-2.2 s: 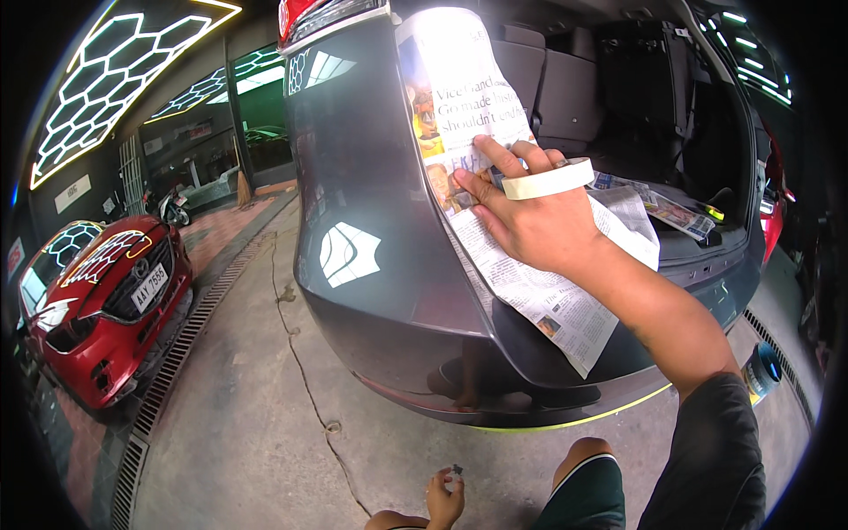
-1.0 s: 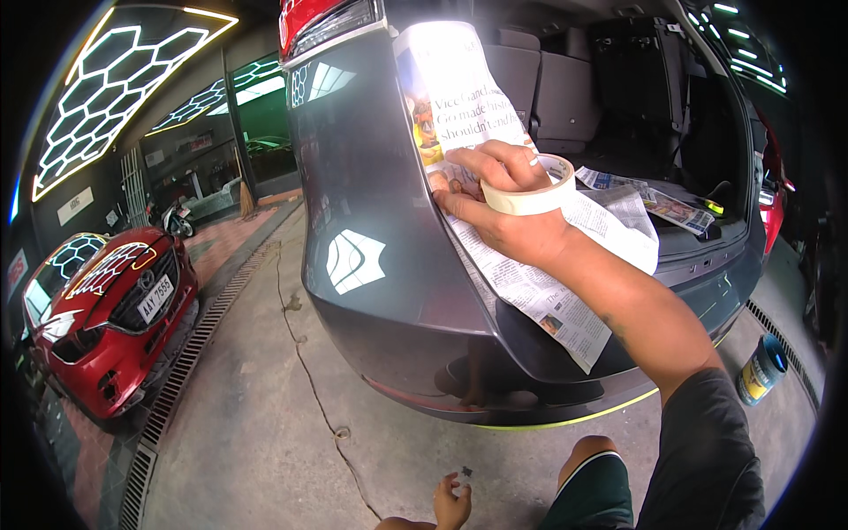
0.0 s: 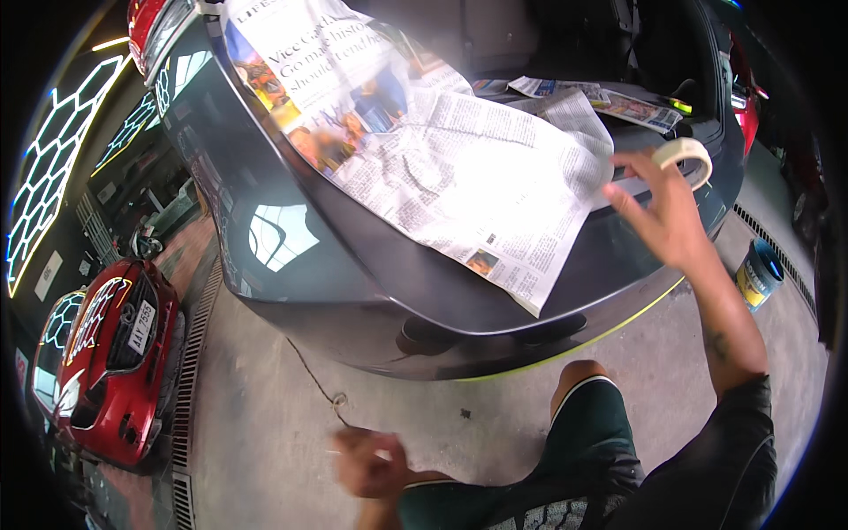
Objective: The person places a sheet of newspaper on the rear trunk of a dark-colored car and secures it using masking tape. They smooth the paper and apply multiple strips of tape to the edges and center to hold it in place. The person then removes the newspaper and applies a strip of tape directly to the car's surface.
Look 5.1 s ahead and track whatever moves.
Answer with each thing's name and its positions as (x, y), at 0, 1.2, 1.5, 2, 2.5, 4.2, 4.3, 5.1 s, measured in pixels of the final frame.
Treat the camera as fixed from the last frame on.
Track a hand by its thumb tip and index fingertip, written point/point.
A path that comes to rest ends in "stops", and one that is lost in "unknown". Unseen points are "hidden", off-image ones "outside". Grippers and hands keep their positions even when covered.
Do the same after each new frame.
large newspaper sheet: (424, 143) (434, 151) (436, 145) (440, 146) (408, 84) (432, 125) (433, 120) (358, 138)
cream masking tape roll: (681, 164) (620, 97) (679, 112) (557, 212) (550, 206) (564, 167) (567, 167) (531, 135)
left hand: (383, 433)/(381, 439) (453, 265)/(452, 257) (457, 245)/(452, 242) (448, 257)/(448, 234) (503, 169)/(505, 145) (320, 199)/(323, 104) (311, 201)/(308, 112) (301, 255)/(285, 231)
right hand: (606, 191)/(620, 166) (561, 124)/(566, 116) (604, 111)/(601, 86) (518, 286)/(507, 267) (525, 272)/(506, 260) (529, 235)/(525, 220) (528, 235)/(527, 219) (506, 204)/(506, 201)

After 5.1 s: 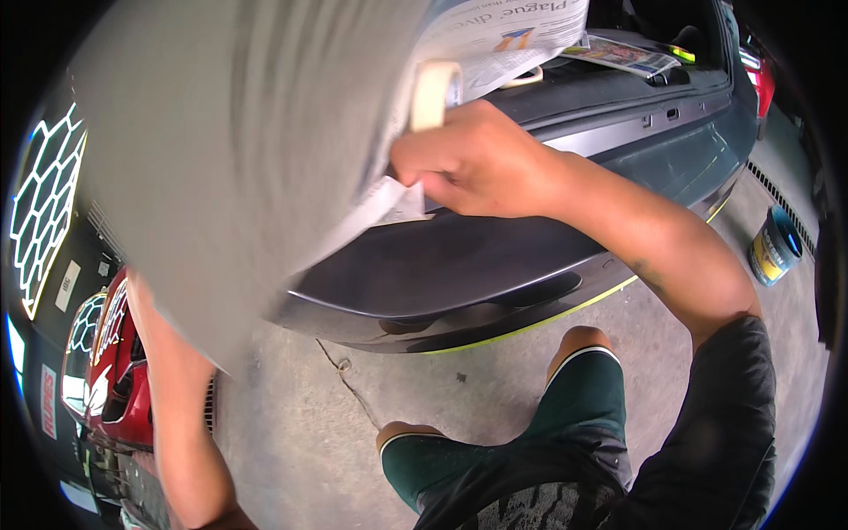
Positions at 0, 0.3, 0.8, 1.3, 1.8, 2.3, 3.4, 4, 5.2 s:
large newspaper sheet: (278, 132) (268, 102) (228, 115) (202, 137) (458, 191) (469, 74) (372, 116) (386, 113) (384, 146)
cream masking tape roll: (436, 95) (418, 74) (380, 69) (385, 76) (437, 119) (486, 167) (411, 159) (400, 171) (442, 158)
left hand: (228, 252)/(212, 235) (351, 264)/(316, 253) (331, 217)/(313, 224) (366, 205)/(354, 227) (429, 221)/(407, 216) (419, 173)/(415, 183) (307, 218)/(305, 216) (318, 225)/(306, 228) (336, 229)/(337, 225)
right hand: (418, 175)/(410, 173) (398, 167)/(386, 157) (368, 174)/(361, 164) (416, 155)/(393, 160) (507, 112)/(479, 110) (454, 237)/(431, 227) (389, 224)/(397, 209) (406, 230)/(409, 221) (447, 222)/(432, 212)

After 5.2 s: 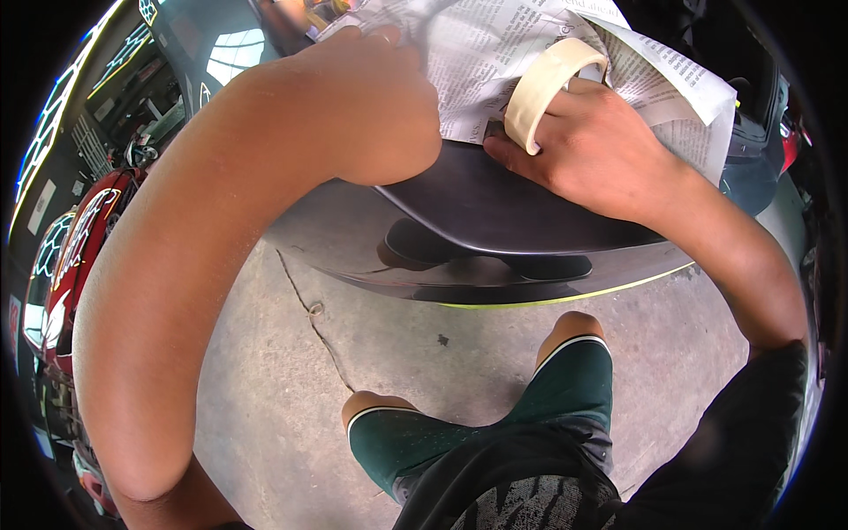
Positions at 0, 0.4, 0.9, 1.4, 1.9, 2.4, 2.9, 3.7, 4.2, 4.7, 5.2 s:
large newspaper sheet: (490, 53) (492, 44) (502, 49) (503, 36) (477, 21) (482, 22) (504, 30) (512, 75) (502, 75) (501, 80) (512, 67)
cream masking tape roll: (553, 90) (556, 96) (567, 96) (562, 85) (527, 87) (522, 93) (666, 176) (665, 102) (650, 85) (654, 97) (678, 100)
left hand: (394, 131)/(387, 130) (396, 131)/(387, 132) (399, 136)/(393, 134) (360, 85)/(397, 96) (312, 101)/(322, 87) (368, 115)/(379, 112) (395, 131)/(410, 120) outside outside outside outside
right hand: (536, 159)/(521, 144) (546, 164)/(536, 152) (558, 152)/(542, 142) (562, 151)/(517, 141) (503, 148)/(481, 133) (503, 150)/(493, 135) (604, 214)/(574, 204) (574, 161)/(590, 125) (564, 128)/(569, 95) (559, 135)/(576, 122) (584, 141)/(587, 117)

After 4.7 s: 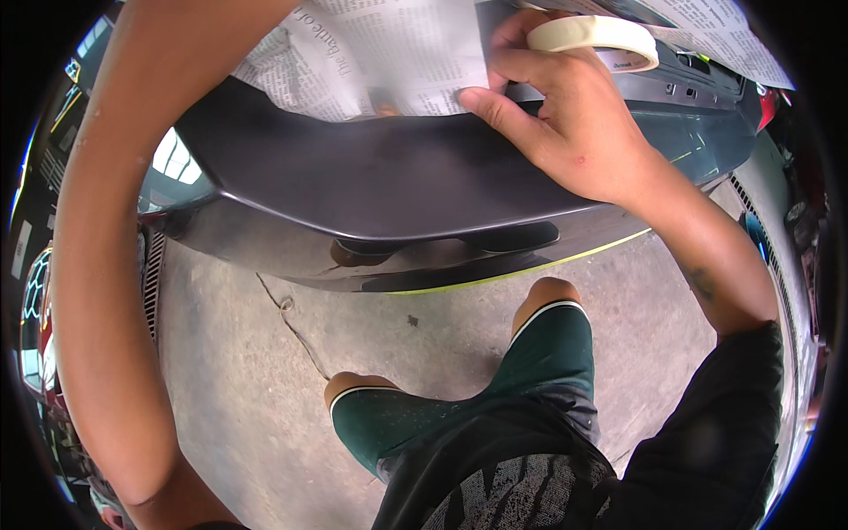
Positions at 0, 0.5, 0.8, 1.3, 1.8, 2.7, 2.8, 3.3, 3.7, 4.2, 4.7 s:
large newspaper sheet: (384, 53) (390, 38) (326, 6) (335, 20) (300, 6) outside (298, 3) outside (361, 22) (375, 17) (439, 25)
cream masking tape roll: (594, 42) (626, 43) (621, 43) (597, 29) (544, 6) outside (568, 3) outside (554, 64) (600, 77) (641, 126)
left hand: outside outside (217, 13)/(185, 14) (361, 96)/(329, 114) (432, 120)/(409, 93) (401, 109)/(379, 107) (395, 105)/(379, 104) (408, 128)/(394, 117) (440, 126)/(424, 124) (442, 140)/(437, 122) (300, 54)/(322, 22)
right hand: (477, 101)/(497, 83) (510, 104)/(509, 76) (521, 90)/(505, 62) (484, 107)/(482, 89) (475, 93)/(458, 91) (481, 74)/(471, 66) (489, 87)/(488, 67) (466, 56)/(466, 38) (497, 135)/(520, 132) (492, 112)/(498, 107) (507, 187)/(519, 153)

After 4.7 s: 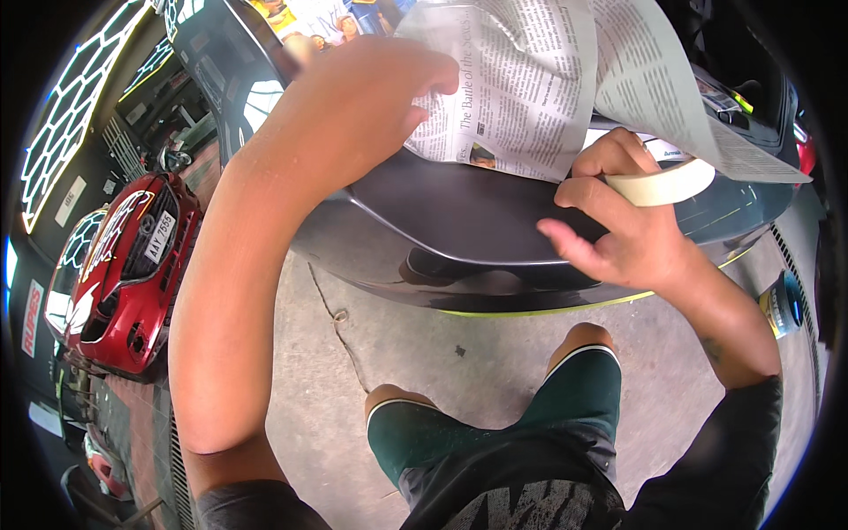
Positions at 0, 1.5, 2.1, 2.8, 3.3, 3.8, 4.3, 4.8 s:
large newspaper sheet: (510, 79) (473, 81) (531, 10) outside (467, 11) (467, 11) hidden hidden
cream masking tape roll: (659, 180) (643, 72) hidden (700, 11) (636, 20) (108, 44) (131, 80) (146, 65)
left hand: (414, 102)/(432, 80) (360, 258)/(378, 249) outside unknown
right hand: (557, 226)/(567, 199) (580, 134)/(552, 105) unknown

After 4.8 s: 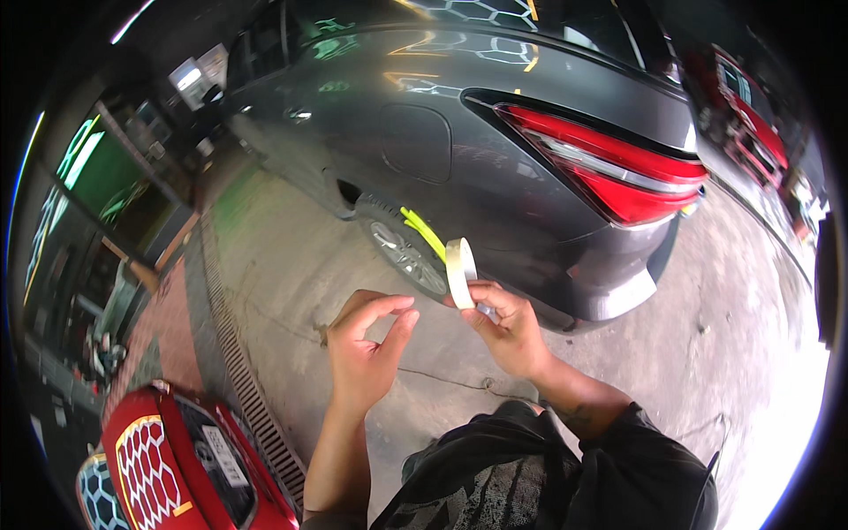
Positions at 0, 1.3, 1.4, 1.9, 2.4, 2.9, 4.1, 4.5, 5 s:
cream masking tape roll: (461, 273) (454, 208) (455, 209) (455, 209) (461, 227) (407, 408) (340, 444) (336, 451) (328, 445)
left hand: (408, 315)/(406, 299) (490, 101)/(484, 101) (493, 101)/(486, 102) (490, 93)/(482, 87) (465, 104)/(498, 102) (477, 104)/(495, 91) (492, 108)/(513, 116) (491, 117)/(498, 119) (492, 105)/(510, 115)
right hand: (466, 314)/(453, 298) (439, 230)/(445, 227) (438, 227)/(445, 223) (433, 228)/(448, 224) (435, 242)/(453, 239) (393, 407)/(402, 409) (310, 458)/(369, 459) (298, 469)/(368, 477) (292, 459)/(356, 466)

